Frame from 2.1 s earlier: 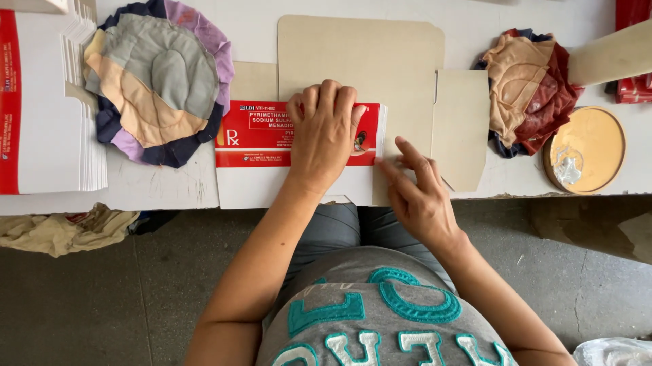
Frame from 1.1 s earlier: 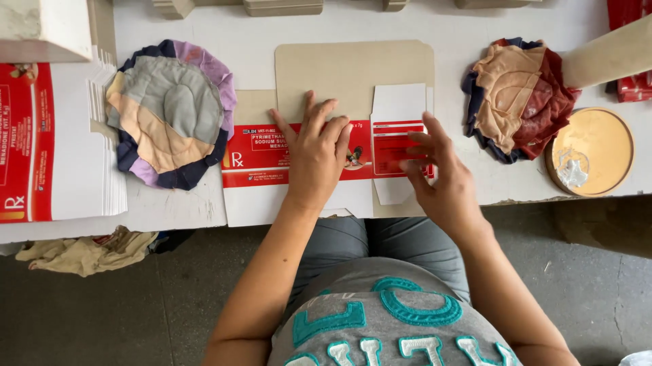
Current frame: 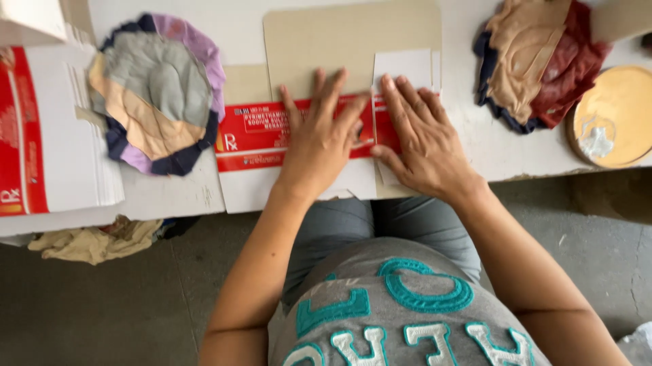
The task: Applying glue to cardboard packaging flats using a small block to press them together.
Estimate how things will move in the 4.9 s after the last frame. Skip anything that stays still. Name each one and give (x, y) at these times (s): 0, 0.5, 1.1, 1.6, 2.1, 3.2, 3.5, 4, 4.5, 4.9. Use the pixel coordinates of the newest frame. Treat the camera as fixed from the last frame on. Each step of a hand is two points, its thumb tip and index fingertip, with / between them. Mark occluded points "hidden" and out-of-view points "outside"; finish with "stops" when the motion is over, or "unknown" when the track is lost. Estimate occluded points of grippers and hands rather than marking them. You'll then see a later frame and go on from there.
red and white flat carton: hidden hidden hidden (347, 86) (338, 104) (342, 105) (339, 105) (342, 112) stops
left hand: (367, 128)/(368, 93) (392, 183)/(377, 129) (391, 164)/(383, 100) (380, 157)/(362, 106) (212, 96)/(205, 61) (281, 106)/(284, 66) (349, 100)/(340, 86) (354, 107)/(342, 90) stops
right hand: (366, 158)/(391, 83) (389, 133)/(405, 77) unknown

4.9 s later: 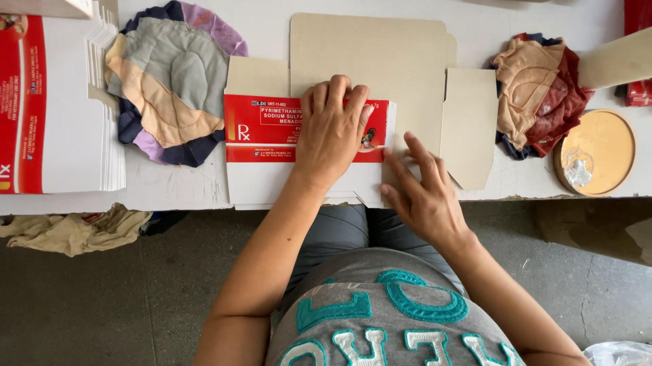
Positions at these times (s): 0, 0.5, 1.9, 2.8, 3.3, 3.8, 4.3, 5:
grey, peach and purple cloth pad: (171, 84) (171, 84) (171, 84) (171, 84) (236, 72) (341, 134) (183, 71) (176, 76)
red and white flat carton: (357, 112) (357, 112) (358, 109) (359, 105) (360, 116) (373, 87) (365, 101) (361, 113)
left hand: (372, 108)/(363, 94) (370, 106)/(361, 96) (372, 102)/(359, 93) (349, 95)/(338, 81) (243, 80)/(258, 53) (374, 148)/(386, 114) (277, 103)/(302, 68) (390, 155)/(396, 106)
right hand: (383, 187)/(387, 151) (382, 197)/(390, 160) (377, 157)/(410, 86) (386, 150)/(410, 86) (401, 143)/(416, 90) (400, 148)/(418, 94) (374, 169)/(422, 82) (387, 152)/(419, 57)

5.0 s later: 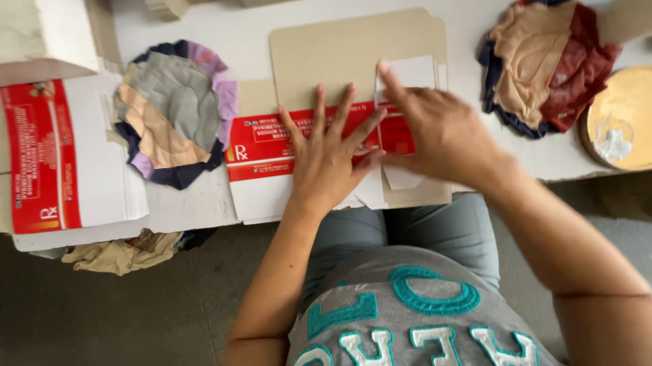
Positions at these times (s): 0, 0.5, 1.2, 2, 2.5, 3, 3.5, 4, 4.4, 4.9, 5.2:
red and white flat carton: hidden hidden (340, 105) (347, 106) (349, 113) (343, 111) (349, 109) (343, 117) stops
left hand: (385, 155)/(383, 106) (385, 157)/(381, 107) (204, 100)/(193, 70) (278, 129)/(250, 92) (353, 111)/(348, 96) (354, 113)/(342, 90) (362, 110)/(350, 90) (362, 118)/(353, 97) stops

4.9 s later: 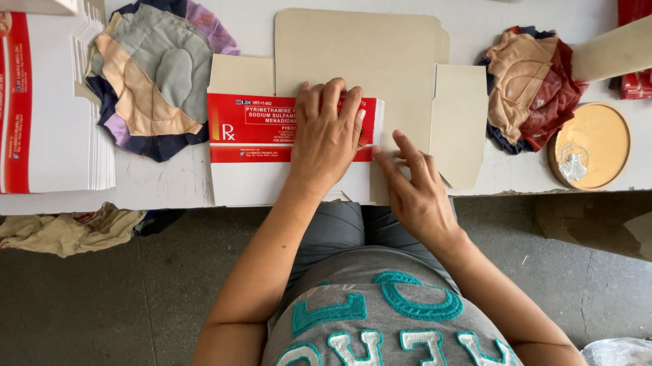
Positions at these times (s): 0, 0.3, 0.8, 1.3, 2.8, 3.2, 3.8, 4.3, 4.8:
grey, peach and purple cloth pad: (156, 81) (156, 81) (156, 81) (156, 81) (326, 126) (328, 178) (166, 70) stops
left hand: (364, 113)/(356, 91) (363, 111)/(355, 91) (358, 113)/(354, 97) (360, 109)/(355, 94) (362, 140)/(371, 102) (359, 193)/(370, 159) (304, 117)/(290, 73) (334, 129)/(335, 95) (389, 167)/(383, 110)
right hand: (397, 179)/(377, 152) (436, 168)/(432, 142) (416, 149)/(447, 94) (375, 142)/(399, 87) (390, 143)/(404, 93) (390, 142)/(402, 92) (359, 170)/(405, 86) (360, 172)/(404, 89) (406, 69)/outside

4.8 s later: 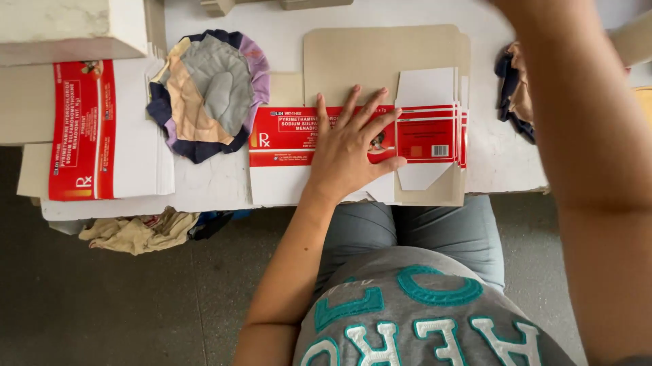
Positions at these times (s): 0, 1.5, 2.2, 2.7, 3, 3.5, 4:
red and white flat carton: hidden (374, 102) (364, 101) (360, 103) (359, 101) (365, 106) (360, 109)
left hand: (406, 167)/(397, 113) (317, 122)/(294, 80) (373, 103)/(368, 89) (369, 103)/(355, 86) (371, 102)/(359, 81) (379, 107)/(366, 90) (378, 109)/(366, 90)
right hand: (413, 71)/(422, 6) (387, 174)/(410, 104) (467, 151)/(512, 109) (570, 156)/(609, 133) (571, 157)/(604, 144) (410, 137)/(408, 105) (404, 129)/(392, 103)

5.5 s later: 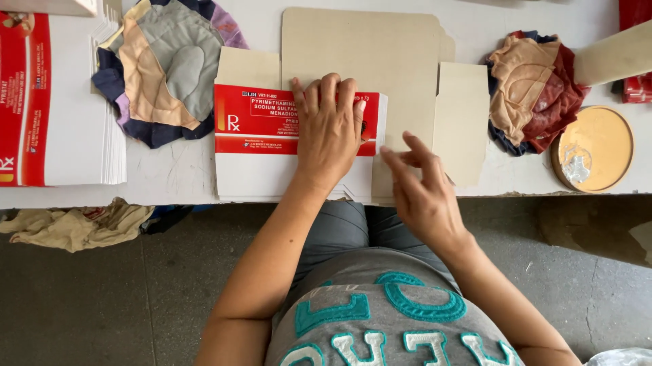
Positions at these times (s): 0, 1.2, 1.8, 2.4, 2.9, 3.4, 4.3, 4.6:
left hand: (364, 103)/(352, 86) (359, 111)/(352, 91) (373, 145)/(354, 83) (391, 161)/(385, 102) (394, 163)/(385, 94) (393, 170)/(382, 98) (260, 87)/(255, 51) (286, 101)/(272, 64)
right hand: (404, 174)/(392, 147) (402, 126)/(413, 82) (359, 170)/(411, 74) (397, 125)/(409, 76) (400, 118)/(417, 53) outside (372, 167)/(416, 91) (372, 172)/(419, 89)

